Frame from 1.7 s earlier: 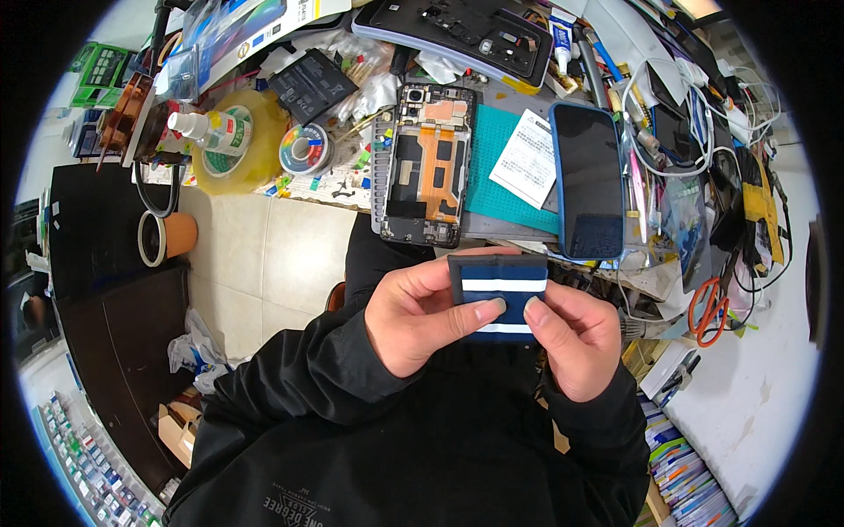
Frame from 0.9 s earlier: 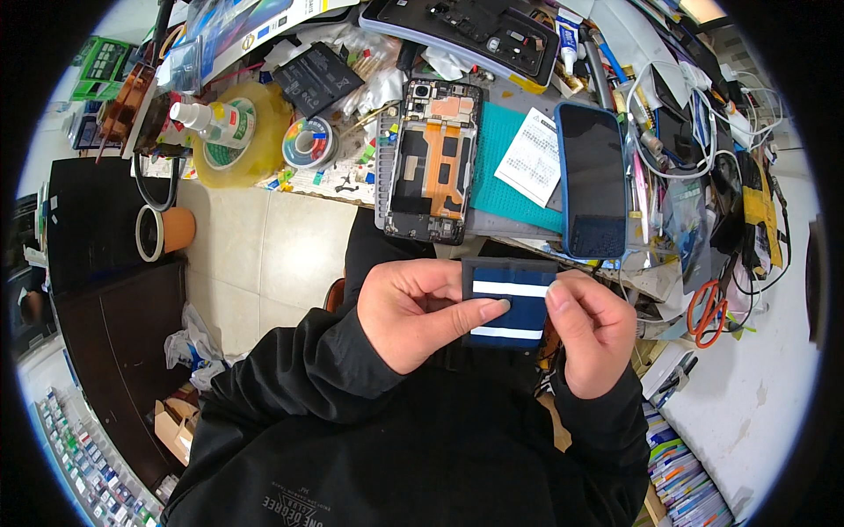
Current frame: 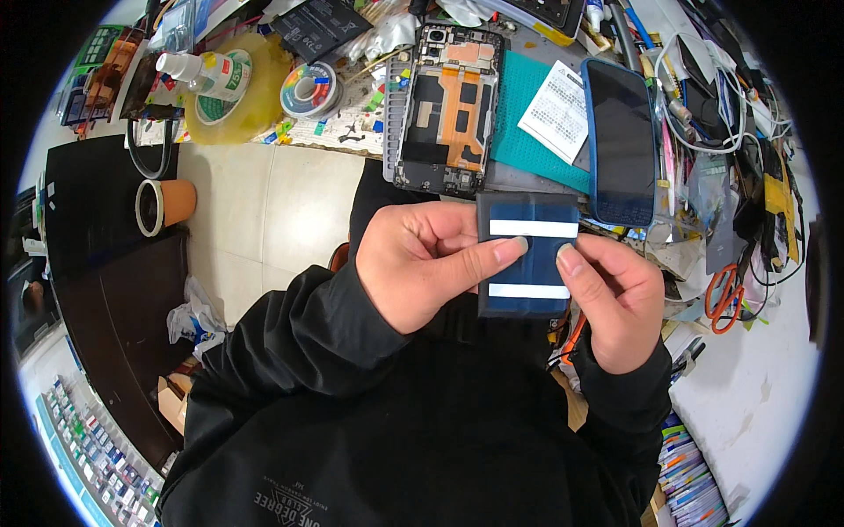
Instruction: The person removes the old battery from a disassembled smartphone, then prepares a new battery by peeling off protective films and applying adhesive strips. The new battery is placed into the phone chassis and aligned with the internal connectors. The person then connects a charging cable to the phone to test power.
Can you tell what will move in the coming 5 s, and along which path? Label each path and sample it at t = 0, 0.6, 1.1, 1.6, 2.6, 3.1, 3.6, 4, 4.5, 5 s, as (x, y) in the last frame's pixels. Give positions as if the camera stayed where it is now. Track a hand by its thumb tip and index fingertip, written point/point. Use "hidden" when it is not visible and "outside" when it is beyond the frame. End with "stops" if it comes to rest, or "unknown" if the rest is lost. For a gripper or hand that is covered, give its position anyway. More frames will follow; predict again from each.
black phone battery with white adhesive strips and colored tabs: (526, 256) (530, 249) (491, 266) (502, 173) (481, 138) (462, 133) (453, 131) stops
left hand: (510, 254)/(510, 258) (490, 272)/(507, 246) (445, 272)/(482, 282) (430, 209)/(460, 157) (431, 202)/(408, 164) (429, 192)/(401, 163) (426, 194)/(428, 132) stops
right hand: (561, 263)/(550, 245) (587, 277)/(589, 218) (554, 309)/(564, 229) (545, 230)/(537, 208) (505, 193)/(511, 167) (490, 183)/(490, 162) (480, 179)/(480, 153) (512, 174)/(509, 131) (506, 150)/(527, 91) (508, 133)/(527, 84)

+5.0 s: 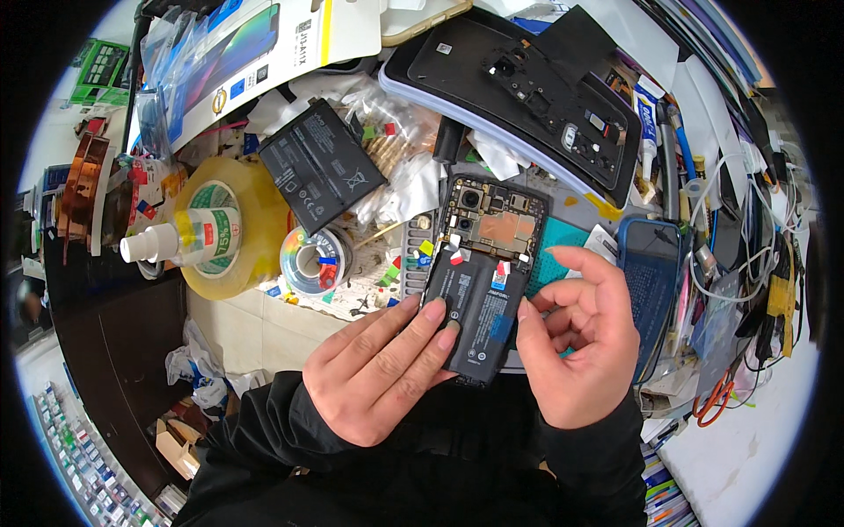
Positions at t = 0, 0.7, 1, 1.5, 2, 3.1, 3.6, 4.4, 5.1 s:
black phone battery with white adhesive strips and colored tabs: (472, 314) (469, 321) (470, 328) (469, 333) (467, 337) (473, 326) stops
open smartphone chassis: (481, 278) (494, 295) (496, 290) stops
left hand: (438, 366)/(445, 326) (417, 369)/(449, 339) (418, 373)/(443, 355) (423, 378)/(446, 362) (422, 381)/(447, 365) (424, 383)/(450, 370) (426, 381)/(450, 366) (428, 374)/(448, 355) (427, 373)/(451, 355)
right hand: (529, 315)/(558, 254) (518, 349)/(545, 313) (514, 360)/(538, 331) (545, 357)/(556, 335) (537, 359)/(544, 341) (537, 354)/(536, 330) (539, 352)/(538, 333) (533, 356)/(544, 353) (539, 362)/(540, 321)

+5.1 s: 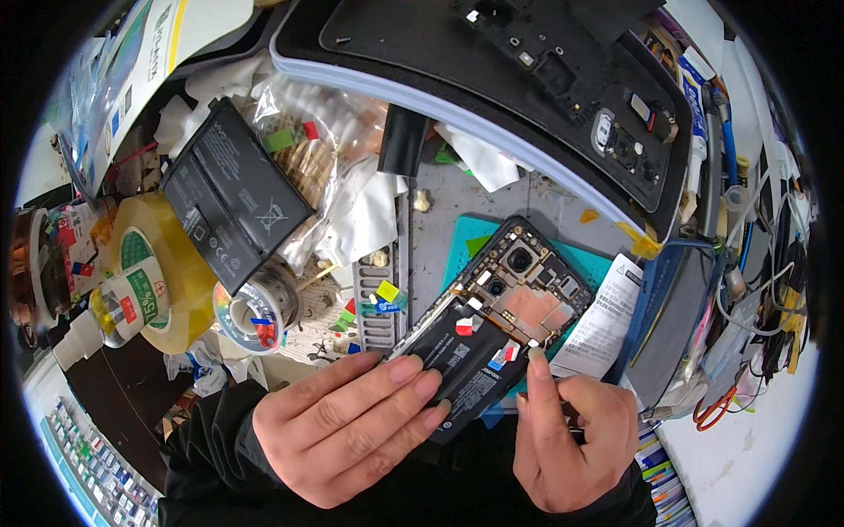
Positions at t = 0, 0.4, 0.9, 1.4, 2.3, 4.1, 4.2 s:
left hand: (402, 421)/(429, 402) (403, 421)/(431, 403) (406, 424)/(428, 398) (418, 418)/(441, 406) (416, 423)/(443, 411) (414, 419)/(426, 376) (419, 426)/(422, 368)
right hand: (534, 400)/(538, 366) (528, 397)/(533, 359) (474, 404)/(478, 383) (466, 390)/(478, 374) (482, 380)/(482, 374) (505, 421)/(508, 377) (514, 432)/(534, 384)

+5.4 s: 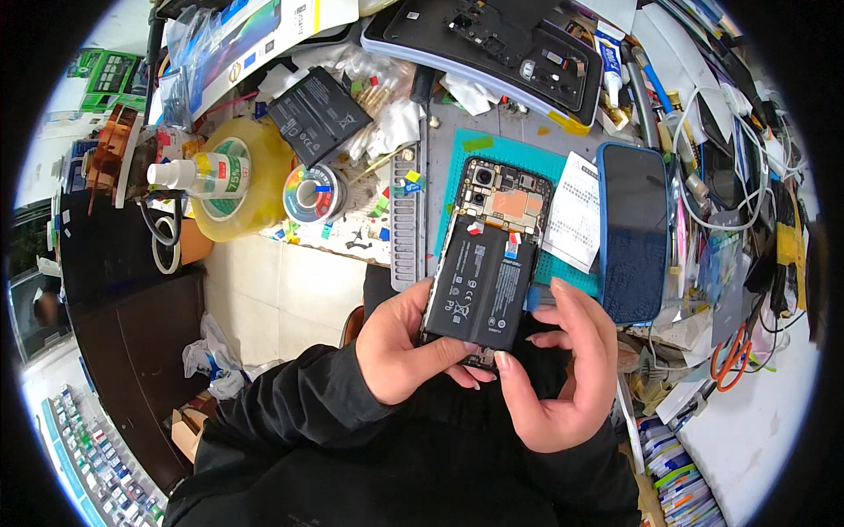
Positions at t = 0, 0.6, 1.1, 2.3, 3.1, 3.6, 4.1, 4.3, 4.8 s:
left hand: (469, 339)/(476, 303) (476, 345)/(488, 299) (475, 345)/(490, 298) (478, 351)/(495, 301) stops
right hand: (510, 362)/(566, 286) (496, 351)/(516, 304) (502, 348)/(505, 310) (501, 345)/(523, 299) (501, 346)/(516, 306) (499, 342)/(527, 287) (497, 343)/(546, 263) (502, 342)/(552, 257) (502, 339)/(555, 254)

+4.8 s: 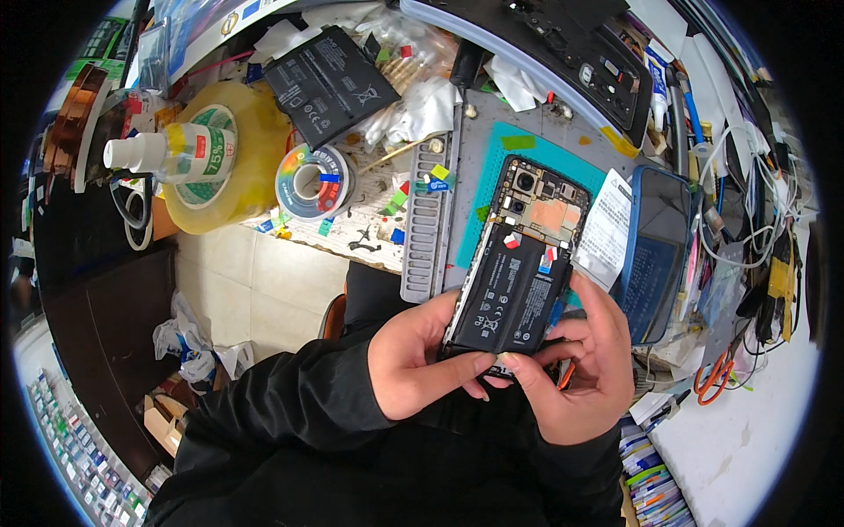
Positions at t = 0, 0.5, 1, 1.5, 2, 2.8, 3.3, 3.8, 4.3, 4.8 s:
black phone battery with white adhesive strips and colored tabs: (509, 290) (512, 292) (515, 297) (514, 309) (521, 324) (521, 327) (521, 330) (516, 338) (503, 363) (514, 389)
open smartphone chassis: (517, 263) (520, 267) (522, 272) (523, 276) (534, 290) (533, 295) (532, 297) (529, 307) (524, 318) (545, 356)
left hand: (487, 362)/(506, 321) (490, 368)/(512, 318) (491, 374)/(514, 316) (487, 385)/(504, 306) (492, 401)/(513, 315) (495, 368)/(504, 315) (493, 373)/(503, 320) (493, 388)/(499, 324) (496, 401)/(501, 334) (502, 421)/(493, 389)
right hand: (513, 357)/(580, 275) (514, 359)/(596, 270) (514, 364)/(601, 267) (515, 372)/(592, 275) (533, 383)/(580, 291) (527, 389)/(575, 297) (529, 399)/(566, 302) (562, 384)/(573, 306) (546, 408)/(559, 333) (562, 374)/(605, 268)

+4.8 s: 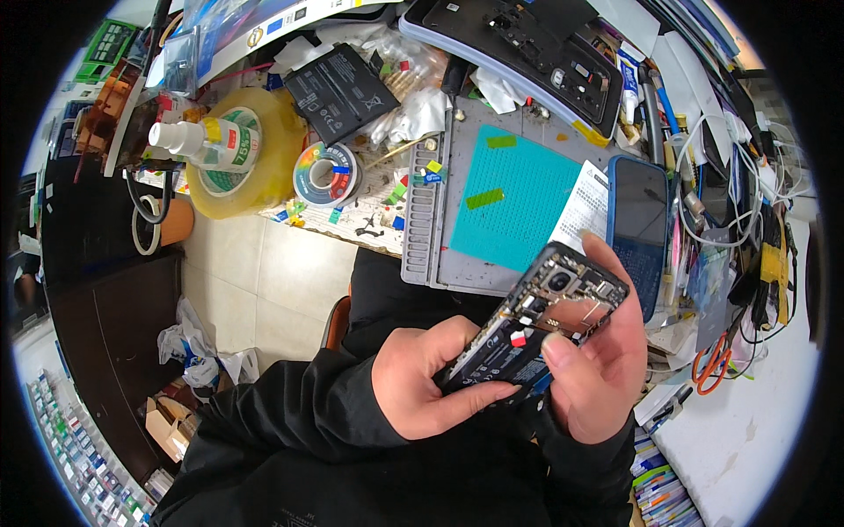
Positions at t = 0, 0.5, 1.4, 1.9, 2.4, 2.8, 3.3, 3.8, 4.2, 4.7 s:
black phone battery with white adhesive strips and colored tabs: (506, 361) (501, 365) (507, 374) (508, 374) (514, 367) stops
open smartphone chassis: (534, 329) (535, 337) (538, 345) (542, 346) (545, 337) stops
left hand: (497, 396)/(488, 364) (500, 394)/(484, 368) (501, 405)/(488, 373) (507, 407)/(502, 371) (504, 341)/(522, 284) (497, 342)/(518, 276) (501, 350)/(522, 275) (506, 349)/(526, 274) (506, 347)/(526, 277) (510, 343)/(528, 274)
right hand: (549, 340)/(585, 247) (534, 338)/(580, 246) (527, 350)/(574, 255) (532, 351)/(570, 268) (531, 341)/(571, 262) (528, 342)/(550, 274) (531, 344)/(558, 271) (532, 344)/(572, 268) (533, 349)/(559, 275) (533, 346)/(563, 271)

